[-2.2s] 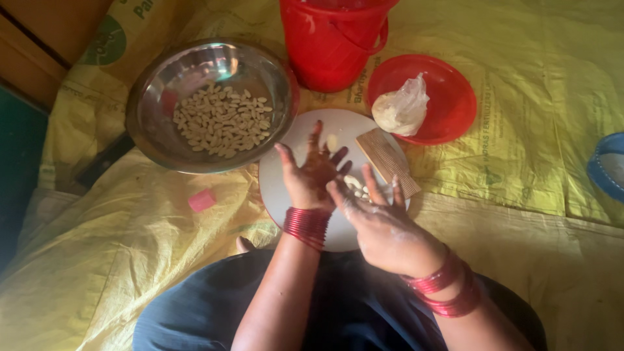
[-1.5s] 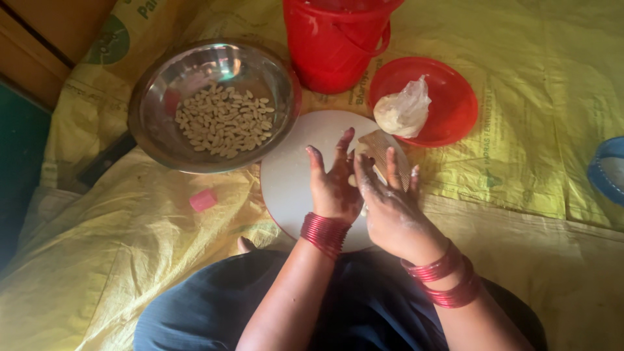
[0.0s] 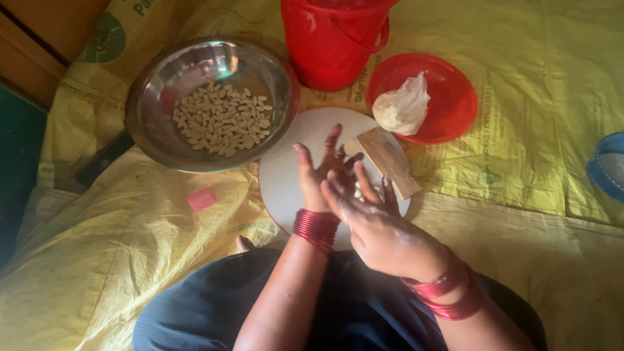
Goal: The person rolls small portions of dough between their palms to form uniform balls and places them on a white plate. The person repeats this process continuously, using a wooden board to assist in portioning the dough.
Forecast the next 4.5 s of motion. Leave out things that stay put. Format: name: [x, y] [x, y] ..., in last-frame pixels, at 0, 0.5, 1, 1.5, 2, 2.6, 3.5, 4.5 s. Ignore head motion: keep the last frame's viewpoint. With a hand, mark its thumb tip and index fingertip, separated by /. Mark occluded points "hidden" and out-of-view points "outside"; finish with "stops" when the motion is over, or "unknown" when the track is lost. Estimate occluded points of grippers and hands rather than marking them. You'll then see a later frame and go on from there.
small dough lump: hidden [350, 146] [348, 144] [347, 142] hidden hidden hidden [362, 176]
left hand: [289, 147]/[336, 126] [288, 148]/[334, 127] [301, 145]/[349, 129] [291, 143]/[334, 123] [370, 178]/[371, 171] [361, 172]/[361, 174] [330, 146]/[334, 148] [347, 165]/[356, 159]
right hand: [356, 227]/[328, 182] [352, 224]/[338, 176] [361, 206]/[353, 157] [345, 189]/[360, 147] [370, 172]/[375, 140] [370, 177]/[381, 152] [383, 175]/[388, 172] [378, 160]/[377, 152]

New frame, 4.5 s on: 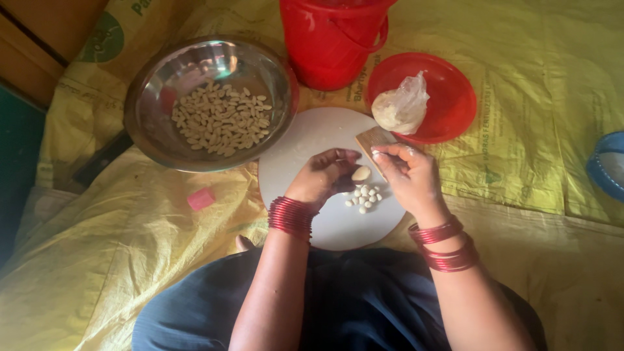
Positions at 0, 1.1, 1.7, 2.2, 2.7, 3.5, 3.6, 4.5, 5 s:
small dough lump: [361, 174] [370, 172] [366, 168] [374, 159] [318, 181] [336, 166] [335, 168] [328, 178] [324, 183]
left hand: [346, 163]/[355, 157] [356, 185]/[356, 172] [354, 180]/[352, 161] [343, 164]/[346, 161] [258, 140]/[310, 130] [278, 137]/[335, 122] [283, 145]/[336, 133] [254, 145]/[315, 129] [266, 155]/[319, 139]
right hand: [377, 158]/[376, 150] [374, 161]/[373, 153] [366, 177]/[366, 163] [379, 162]/[379, 152] [343, 208]/[320, 186] [366, 202]/[335, 165] [366, 210]/[330, 184] [358, 228]/[318, 192] [360, 208]/[328, 170]

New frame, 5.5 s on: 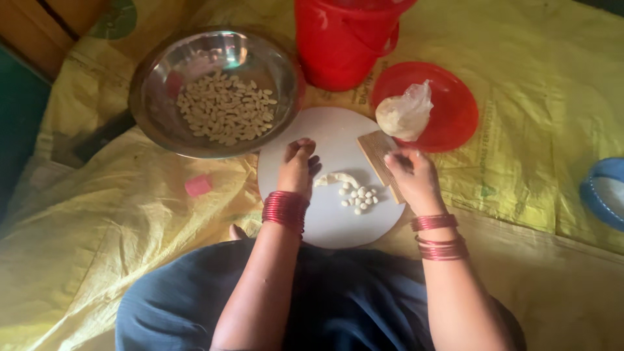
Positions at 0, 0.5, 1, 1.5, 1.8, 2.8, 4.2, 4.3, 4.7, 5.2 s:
tapered dough strip: [337, 178] [337, 178] [340, 174] [289, 165] stops
small dough ball: hidden hidden hidden [347, 170] [358, 158] [345, 168] hidden hidden hidden [348, 183]
left hand: [309, 144]/[309, 140] [326, 167]/[330, 164] [346, 187]/[347, 168] [321, 172]/[309, 150] [322, 146]/[335, 149] [305, 142]/[364, 130] [292, 153]/[330, 141] [288, 153]/[328, 139] [296, 153]/[333, 142] [307, 152]/[351, 140]
right hand: [386, 162]/[389, 159] [366, 190]/[373, 188] [353, 176]/[357, 174] [357, 173]/[351, 162] [357, 173]/[367, 146] [336, 181]/[346, 145] [349, 207]/[339, 177] [366, 198]/[344, 174] [373, 192]/[349, 173] [365, 184]/[354, 170]

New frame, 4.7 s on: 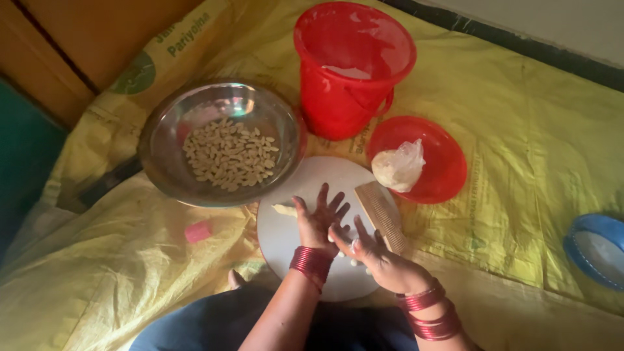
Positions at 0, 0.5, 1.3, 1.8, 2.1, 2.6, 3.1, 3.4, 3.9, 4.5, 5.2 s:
tapered dough strip: [285, 210] [285, 210] [285, 210] [285, 210] [285, 210] [310, 227] [298, 223] [294, 223] [295, 220] [290, 224] [284, 226]
left hand: [294, 197]/[329, 184] [304, 196]/[347, 184] [299, 198]/[356, 190] [324, 211]/[334, 207] [346, 248]/[346, 224] [298, 221]/[300, 214] [290, 219]/[305, 203] [291, 220]/[296, 215] [301, 221]/[302, 215] [310, 198]/[300, 205] [311, 220]/[307, 214]
right hand: [369, 237]/[346, 219] [362, 231]/[350, 214] [341, 244]/[338, 225] [376, 231]/[379, 224] [368, 231]/[359, 227] [373, 264]/[381, 242] [371, 260]/[381, 243] [328, 240]/[334, 227] [309, 228]/[306, 215] [296, 227]/[296, 233] [348, 217]/[343, 208]

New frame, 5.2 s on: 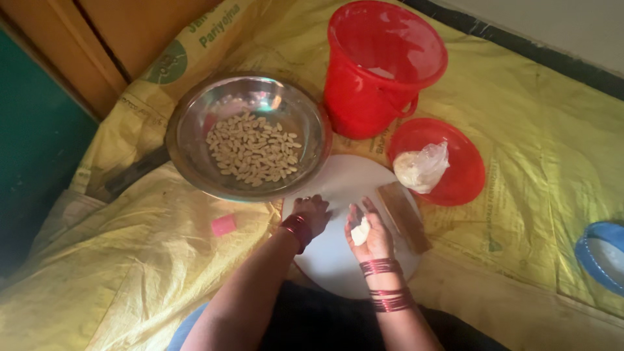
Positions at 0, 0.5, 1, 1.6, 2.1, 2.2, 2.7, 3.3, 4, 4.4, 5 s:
rolled dough rope: [361, 231] [347, 222] [330, 211] [339, 227] [349, 244] [340, 236] hidden hidden [342, 241] [337, 244] [322, 245]
left hand: [330, 213]/[325, 208] [343, 186]/[356, 186] [315, 173]/[309, 165] [336, 174]/[314, 152] [432, 276]/[410, 210] [424, 259]/[405, 191] [344, 188]/[344, 157] [331, 188]/[332, 171] [341, 194]/[365, 235] [360, 207]/[359, 235] [355, 225]/[352, 232]
right hand: [370, 210]/[364, 201] [377, 204]/[349, 192] [359, 205]/[326, 194] [378, 216]/[337, 186] [417, 208]/[368, 178] [418, 217]/[374, 180] [391, 207]/[342, 191] [358, 218]/[339, 203] [377, 214]/[367, 197] [364, 230]/[364, 224] [365, 229]/[365, 222]

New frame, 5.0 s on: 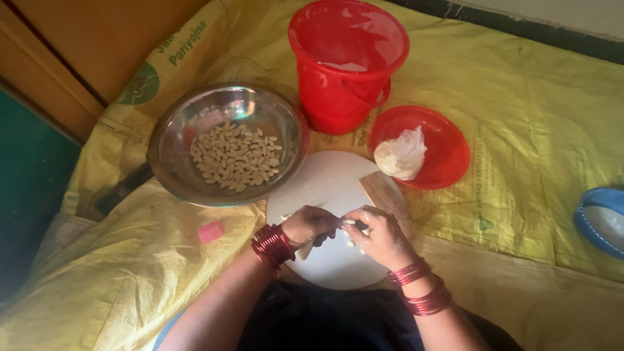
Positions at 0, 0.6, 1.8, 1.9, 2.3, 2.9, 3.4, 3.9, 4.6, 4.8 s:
rolled dough rope: [308, 247] hidden [329, 214] [328, 211] [325, 207] [325, 206] [315, 221] [316, 231] [338, 220] [360, 230]
small dough ball: [349, 222] [344, 224] hidden hidden [315, 223] hidden hidden hidden hidden hidden
left hand: [338, 223]/[337, 231] [327, 212]/[326, 210] [286, 181]/[327, 174] [285, 182]/[327, 175] [282, 182]/[323, 175] [288, 186]/[321, 180] [313, 194]/[325, 193] [331, 216]/[333, 204] [341, 221]/[345, 203] [354, 236]/[364, 224]
right hand: [346, 227]/[346, 220] [351, 221]/[345, 224] [330, 265]/[314, 218] [337, 262]/[321, 215] [335, 260]/[321, 211] [328, 246]/[319, 217] [373, 199]/[372, 200] [357, 224]/[355, 217] [351, 219]/[350, 219] [362, 206]/[363, 202]

